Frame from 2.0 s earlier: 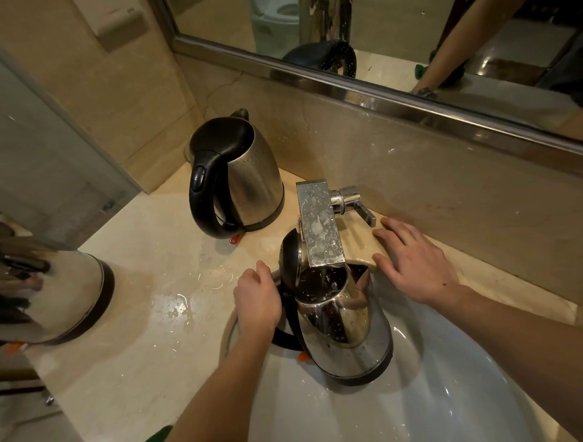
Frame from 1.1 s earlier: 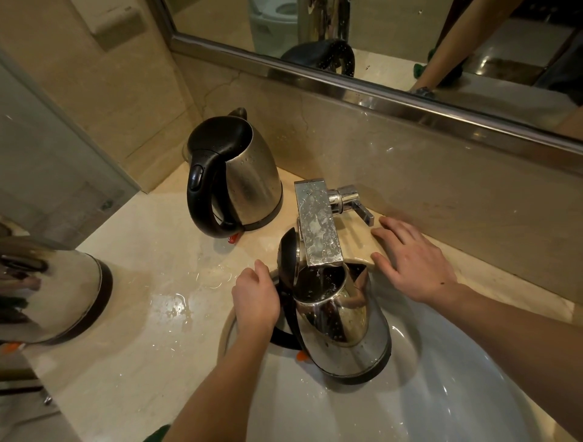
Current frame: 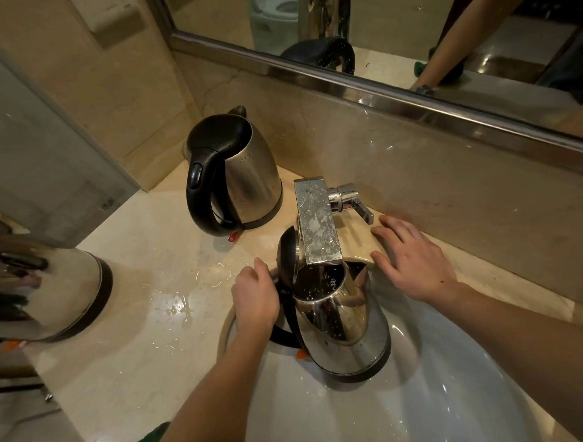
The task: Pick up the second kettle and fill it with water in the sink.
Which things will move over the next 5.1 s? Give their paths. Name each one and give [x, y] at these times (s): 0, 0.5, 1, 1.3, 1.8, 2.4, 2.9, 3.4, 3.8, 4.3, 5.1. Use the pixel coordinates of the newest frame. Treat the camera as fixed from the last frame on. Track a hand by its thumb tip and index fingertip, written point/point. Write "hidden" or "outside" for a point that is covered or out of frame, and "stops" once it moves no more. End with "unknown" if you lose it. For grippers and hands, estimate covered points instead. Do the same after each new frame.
polished steel kettle with black lid: [332, 314] [331, 314] [331, 314] [329, 313] [330, 312] [332, 312] [335, 315] [331, 329] [315, 357] [202, 391] [57, 301]
left hand: [255, 257]/[267, 283] [255, 257]/[266, 283] [255, 257]/[266, 283] [255, 257]/[266, 282] [256, 257]/[269, 282] [255, 256]/[268, 281] [255, 259]/[266, 277] [263, 280]/[282, 283] [238, 296]/[250, 329] [116, 281]/[155, 320] outside
right hand: [373, 249]/[373, 227] [373, 249]/[372, 227] [373, 250]/[373, 226] [372, 249]/[372, 226] [385, 220]/[374, 210] [374, 220]/[359, 216] [378, 250]/[360, 258] [378, 266]/[364, 267] [372, 280]/[364, 276] [212, 223]/[280, 211] [108, 174]/[129, 198]

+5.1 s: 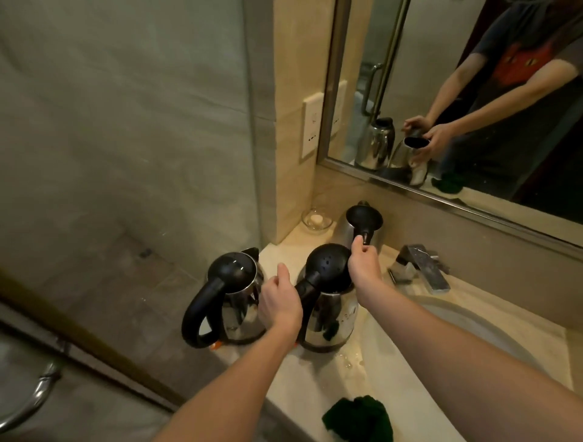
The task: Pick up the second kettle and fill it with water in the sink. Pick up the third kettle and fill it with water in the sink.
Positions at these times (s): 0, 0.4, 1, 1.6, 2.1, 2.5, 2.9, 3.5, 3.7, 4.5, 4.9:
polished steel kettle with black lid: [326, 298] [313, 285] [310, 268] [310, 266] [306, 269] stops
brushed steel kettle with black lid: [361, 227] [361, 227] [361, 227] [361, 227] [361, 227] [361, 227] [361, 236] [371, 257] [377, 270] [398, 302] [417, 331]
left hand: [278, 260]/[294, 284] [266, 260]/[283, 275] [271, 251]/[284, 263] [275, 248]/[282, 262] [310, 237]/[295, 246] [363, 229]/[348, 238] [357, 223]/[356, 235] [356, 227]/[355, 238] [363, 237]/[360, 247] [380, 260]/[386, 285] [383, 272]/[390, 304]
right hand: [359, 235]/[352, 248] [337, 229]/[331, 238] [325, 215]/[322, 223] [325, 215]/[324, 219] [378, 215]/[382, 211] [400, 220]/[405, 209] [398, 221]/[402, 214] [412, 221]/[412, 213] [420, 226]/[419, 222] [457, 246]/[429, 256] [478, 271]/[456, 276]

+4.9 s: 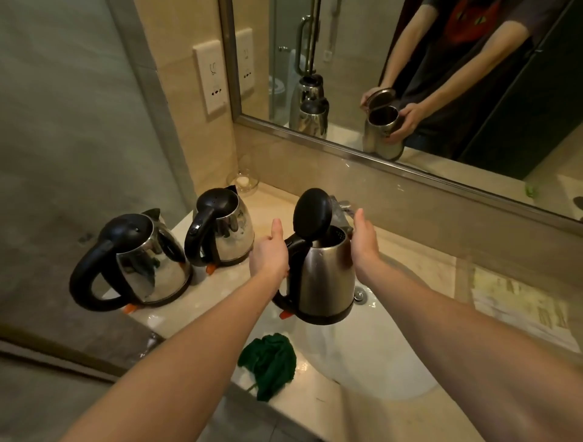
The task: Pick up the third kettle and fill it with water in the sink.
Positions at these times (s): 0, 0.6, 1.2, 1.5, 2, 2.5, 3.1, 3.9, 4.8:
brushed steel kettle with black lid: [322, 272] [339, 283] [340, 267] [341, 267] [342, 268] [338, 272] [337, 275] [333, 278] [332, 279]
left hand: [275, 218]/[286, 247] [288, 235]/[297, 261] [291, 236]/[308, 261] [294, 235]/[308, 260] [295, 236]/[308, 261] [289, 241]/[304, 264] [286, 244]/[304, 266] [280, 242]/[297, 260] [281, 242]/[291, 260]
right hand: [361, 209]/[351, 218] [369, 223]/[358, 232] [359, 210]/[350, 217] [363, 210]/[352, 216] [363, 211]/[353, 217] [362, 224]/[350, 232] [357, 229]/[349, 233] [371, 233]/[368, 234] [362, 236]/[364, 228]

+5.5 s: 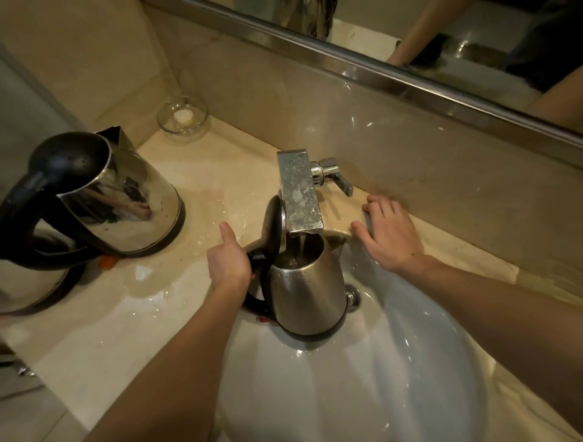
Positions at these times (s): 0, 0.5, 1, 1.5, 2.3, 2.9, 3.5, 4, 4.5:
left hand: [221, 223]/[241, 251] [221, 223]/[240, 252] [223, 223]/[241, 253] [224, 223]/[243, 253] [225, 224]/[242, 251] [227, 225]/[241, 252] [224, 232]/[238, 252] [228, 222]/[241, 250] [235, 222]/[251, 256]
right hand: [354, 220]/[364, 208] [353, 219]/[363, 208] [353, 220]/[365, 212] [355, 233]/[366, 210] stops

